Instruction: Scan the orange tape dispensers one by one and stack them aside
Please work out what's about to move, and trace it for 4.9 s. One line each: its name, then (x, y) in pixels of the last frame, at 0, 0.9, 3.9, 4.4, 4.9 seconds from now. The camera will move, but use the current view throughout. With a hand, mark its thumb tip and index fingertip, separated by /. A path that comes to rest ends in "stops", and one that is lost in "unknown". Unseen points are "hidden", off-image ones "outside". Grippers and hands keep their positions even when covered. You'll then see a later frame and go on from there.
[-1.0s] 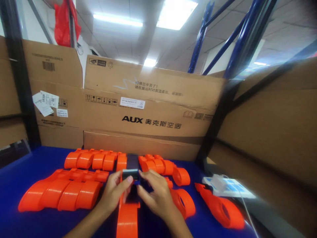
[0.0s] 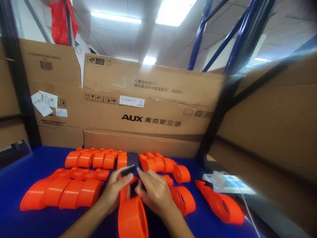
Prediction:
orange tape dispenser: (131, 208) (130, 211) (114, 197) (132, 208) (133, 207)
left hand: (132, 173)/(132, 167) (132, 172)/(135, 171) (121, 162)/(120, 177) (135, 175)/(137, 171) (135, 175)/(135, 169)
right hand: (143, 179)/(136, 166) (140, 181)/(137, 173) (144, 173)/(143, 173) (141, 169)/(140, 170) (144, 167)/(142, 168)

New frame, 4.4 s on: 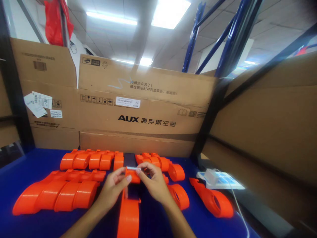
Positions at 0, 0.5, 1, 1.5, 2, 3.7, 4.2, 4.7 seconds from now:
orange tape dispenser: (129, 207) (130, 206) (127, 194) (125, 184) (123, 176) (181, 166) stops
orange tape dispenser: (214, 200) (214, 200) (214, 200) (214, 200) (214, 200) (214, 200) (215, 204) (203, 199)
right hand: (137, 169)/(136, 170) (140, 166)/(138, 167) (144, 163)/(144, 164) (131, 173)/(129, 173) (130, 190)/(128, 168) (175, 156)/(180, 158) (206, 188)/(205, 185) (195, 184)/(192, 182)

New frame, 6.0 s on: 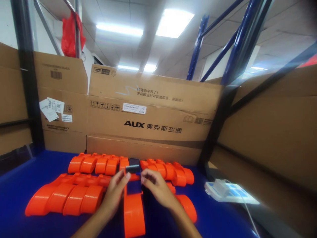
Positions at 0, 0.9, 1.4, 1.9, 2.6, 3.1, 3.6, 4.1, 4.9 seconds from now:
orange tape dispenser: (133, 206) (138, 202) (124, 203) (123, 207) (132, 211) (143, 215) (138, 218) (136, 214) (136, 219)
dark protective strip: (132, 169) (132, 165) (128, 164) (129, 168) (134, 172) (137, 177) (136, 178) (133, 175) (133, 177)
left hand: (130, 172)/(131, 167) (130, 173)/(130, 169) (119, 168)/(119, 173) (123, 170)/(123, 171) (130, 176)/(129, 171) (139, 184)/(140, 177) (139, 183)/(140, 179) (134, 179)/(134, 170) (136, 181)/(135, 177)
right hand: (140, 176)/(143, 181) (143, 179)/(146, 186) (159, 177)/(155, 174) (160, 195)/(155, 196) (148, 184)/(146, 178) (145, 186)/(141, 174) (144, 186)/(140, 179) (144, 188)/(139, 172) (145, 191)/(138, 175)

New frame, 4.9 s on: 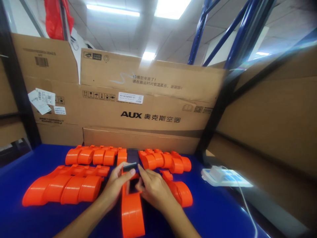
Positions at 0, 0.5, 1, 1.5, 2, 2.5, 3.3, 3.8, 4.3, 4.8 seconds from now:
orange tape dispenser: (132, 207) (131, 207) (131, 208) (131, 208) (123, 209) (124, 204) (126, 208) (120, 202) (112, 186) (113, 189)
dark protective strip: (130, 167) (130, 168) (132, 169) (132, 170) (130, 172) (126, 167) (136, 174) (140, 167) (144, 163) hidden
left hand: (134, 171)/(133, 167) (135, 172)/(134, 167) (135, 172)/(137, 168) (136, 173)/(137, 166) (133, 172)/(135, 169) (129, 167)/(130, 166) (135, 174)/(135, 170) (131, 168)/(132, 165) (116, 157)/(116, 163) (119, 158)/(118, 161)
right hand: (143, 179)/(136, 165) (141, 177)/(138, 166) (141, 177)/(138, 168) (142, 178)/(138, 168) (153, 170)/(147, 169) (162, 165)/(160, 163) (140, 181)/(135, 170) (146, 170)/(142, 166) (148, 166)/(146, 164) (136, 165)/(135, 164)

